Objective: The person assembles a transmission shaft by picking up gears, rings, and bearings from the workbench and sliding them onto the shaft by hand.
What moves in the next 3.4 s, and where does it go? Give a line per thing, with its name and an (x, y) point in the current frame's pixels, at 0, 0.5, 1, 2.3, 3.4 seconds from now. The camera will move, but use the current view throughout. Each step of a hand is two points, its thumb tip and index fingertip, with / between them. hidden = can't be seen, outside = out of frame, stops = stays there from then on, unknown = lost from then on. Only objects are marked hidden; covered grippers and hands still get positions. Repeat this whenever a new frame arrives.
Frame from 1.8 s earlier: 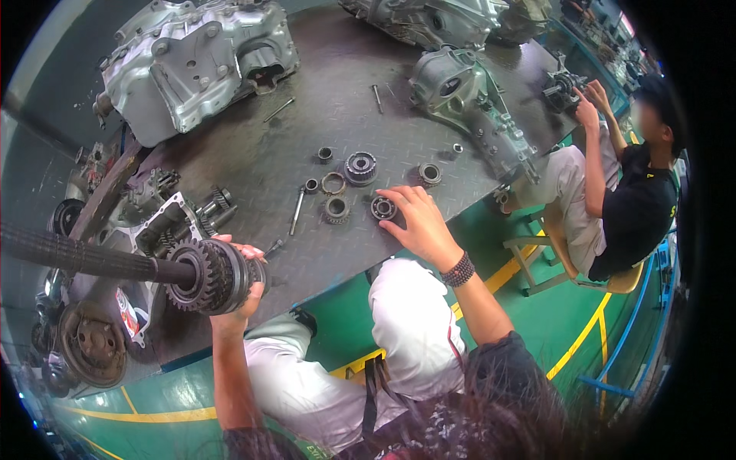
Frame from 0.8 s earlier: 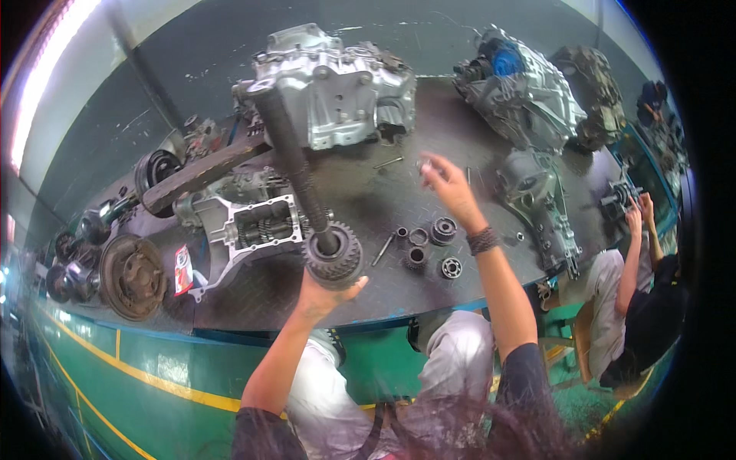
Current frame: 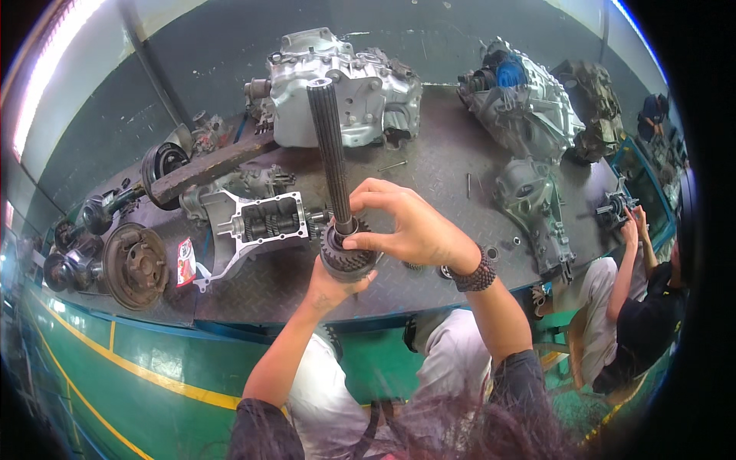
splined transmission shaft with gears: (344, 228) (342, 231) (341, 233) (311, 232) (306, 232)
left hand: (374, 273)/(362, 240) (372, 270)/(356, 232) (370, 271)/(355, 233) (363, 268)/(346, 225) (359, 279)/(343, 231)
right hand: (352, 242)/(352, 215) (351, 242)/(335, 220) (350, 239)/(326, 221) (336, 245)/(330, 224) (288, 14)/outside

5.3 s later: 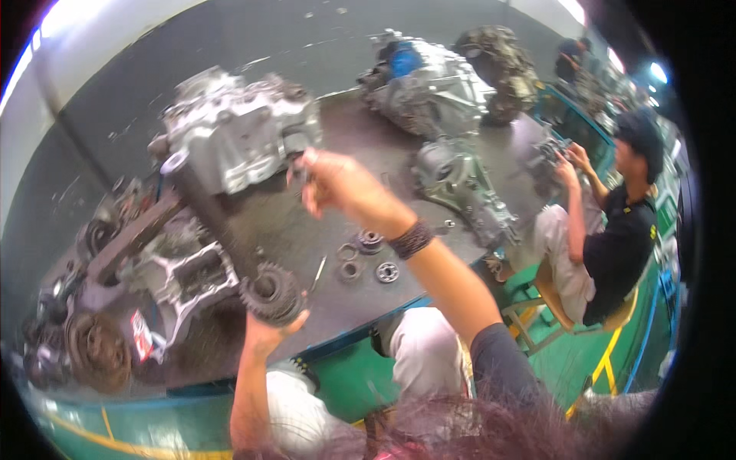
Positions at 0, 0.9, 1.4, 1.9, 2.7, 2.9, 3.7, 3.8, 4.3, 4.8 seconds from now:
splined transmission shaft with gears: (258, 279) (271, 259) (264, 266) (273, 274) (254, 284) (243, 288) (254, 290) (261, 290) (273, 278) (277, 274)
small steel sleeve: (299, 164) (242, 281) (236, 280) (245, 292) (348, 205) (369, 188) (403, 260) stops
small helical gear: (350, 271) (350, 271) (350, 271) (350, 271) (350, 271) (350, 271) (347, 279) (347, 280) (312, 167) (149, 167)
left hand: (301, 316)/(282, 276) (306, 304)/(284, 270) (302, 304)/(281, 267) (308, 313)/(274, 266) (296, 312)/(276, 279) (293, 311)/(273, 275) (299, 316)/(276, 280) (303, 315)/(279, 286) (310, 309)/(290, 282) (313, 307)/(291, 279)
right hand: (306, 153)/(291, 180) (257, 295)/(254, 268) (261, 277)/(246, 253) (271, 290)/(232, 264) (281, 26)/(259, 4) (394, 170)/(380, 158) (353, 289)/(335, 269) (355, 289)/(335, 271) (338, 162)/(310, 143) (168, 158)/(193, 108)

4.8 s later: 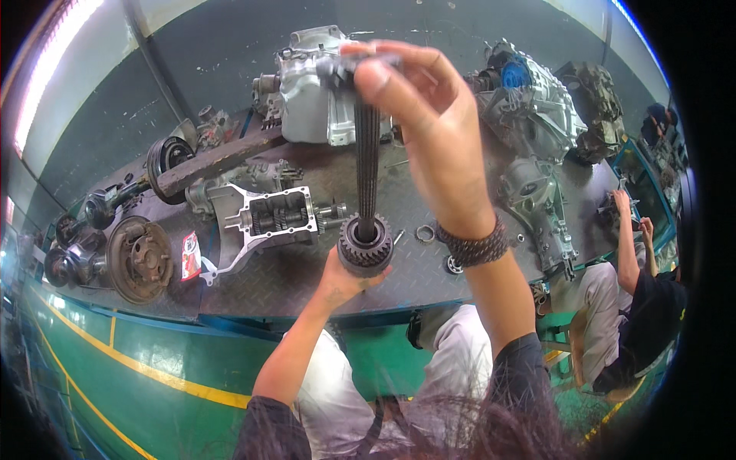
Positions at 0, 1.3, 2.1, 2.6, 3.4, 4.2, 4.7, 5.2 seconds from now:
splined transmission shaft with gears: (366, 229) (364, 229) (326, 230) (333, 232) (348, 222) (353, 221) (366, 222) (364, 224)
small helical gear: (354, 71) (364, 177) (422, 272) stops
dark synchronizer hub: (450, 226) (450, 226) (450, 226) (445, 228) (388, 82) (337, 70) (355, 70) (363, 103)
left hand: (389, 271)/(377, 238) (387, 267)/(376, 236) (370, 270)/(364, 239) (371, 271)/(366, 240) (376, 264)/(368, 237) (379, 262)/(370, 238) (387, 262)/(374, 233) (389, 262)/(375, 233)
right hand: (368, 73)/(378, 45) (345, 201)/(340, 134) (412, 287)/(421, 243) (443, 237)/(444, 211) (425, 67)/(372, 55) (325, 93)/(342, 48) (346, 97)/(348, 53) (342, 125)/(370, 70)

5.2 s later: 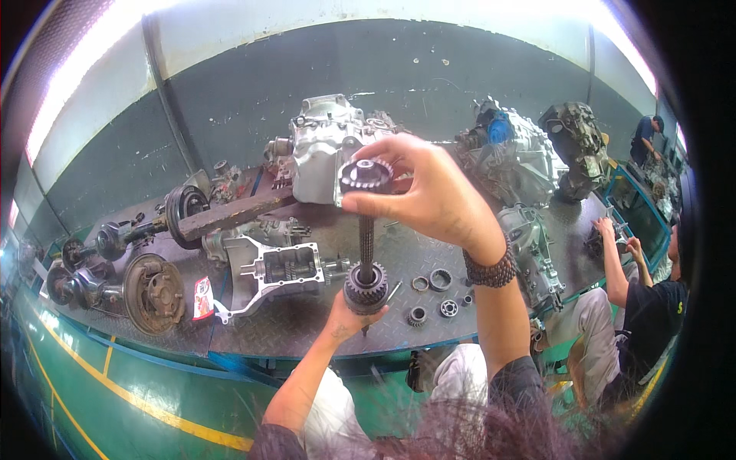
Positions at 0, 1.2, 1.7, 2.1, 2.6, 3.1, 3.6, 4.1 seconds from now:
splined transmission shaft with gears: (366, 274) (353, 273) (335, 277) (330, 279) (330, 279) (341, 276) (371, 279) (373, 272)
dark synchronizer hub: (366, 177) hidden (487, 265) (499, 283) stops
small gear with collar: (485, 293) (485, 293) (485, 293) (485, 293) (485, 295) (482, 266) (372, 160) (367, 266)
left hand: (388, 306)/(375, 281) (379, 307)/(373, 287) (370, 310)/(361, 286) (368, 311)/(361, 289) (369, 310)/(362, 288) (374, 310)/(362, 286) (390, 312)/(378, 286) (389, 306)/(377, 281)
right hand: (351, 193)/(371, 149) (366, 81)/(354, 40) (478, 270)/(489, 253) (498, 292)/(500, 270) (485, 307)/(478, 284) (498, 261)/(473, 253) (375, 173)/(356, 123) (372, 286)/(361, 233)

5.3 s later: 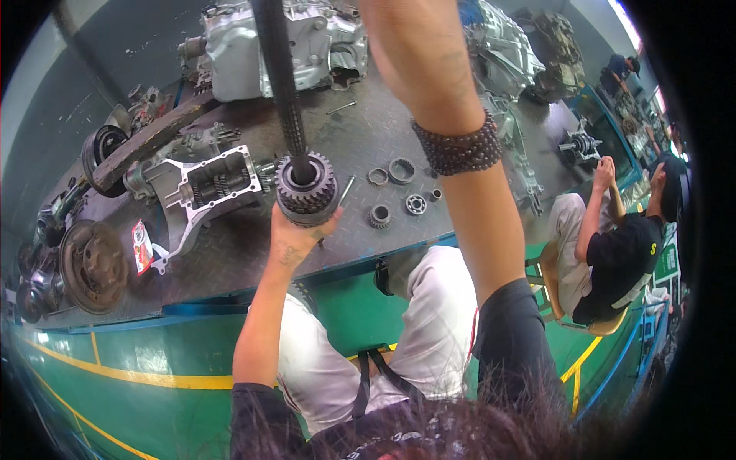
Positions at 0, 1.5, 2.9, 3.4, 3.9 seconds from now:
splined transmission shaft with gears: (302, 171) (254, 185) (301, 174) (311, 176) (300, 169)
ball bearing: (416, 204) (416, 204) (302, 172) (309, 176) (301, 169)
left hand: (341, 214)/(324, 187) (311, 215)/(297, 190) (336, 214)/(317, 187) stops
right hand: outside (434, 205)/(442, 185) (340, 178)/(297, 73) (316, 189)/(289, 149) (370, 128)/(345, 96)

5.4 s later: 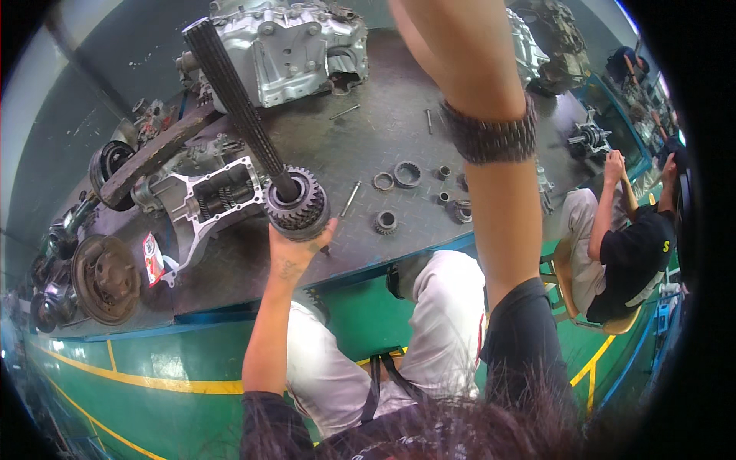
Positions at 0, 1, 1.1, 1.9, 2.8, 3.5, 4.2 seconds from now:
splined transmission shaft with gears: (287, 190) (274, 201) (274, 200) (274, 203) (258, 194) (281, 189) (277, 188)
small helical gear: (386, 221) (386, 221) (386, 221) (386, 221) (386, 221) (355, 219) (362, 218)
left hand: (325, 222)/(310, 200) (321, 230)/(310, 211) (321, 230)/(311, 210) (322, 233)/(307, 204) (311, 226)/(297, 200) (324, 236)/(309, 203) (327, 235)/(314, 208)

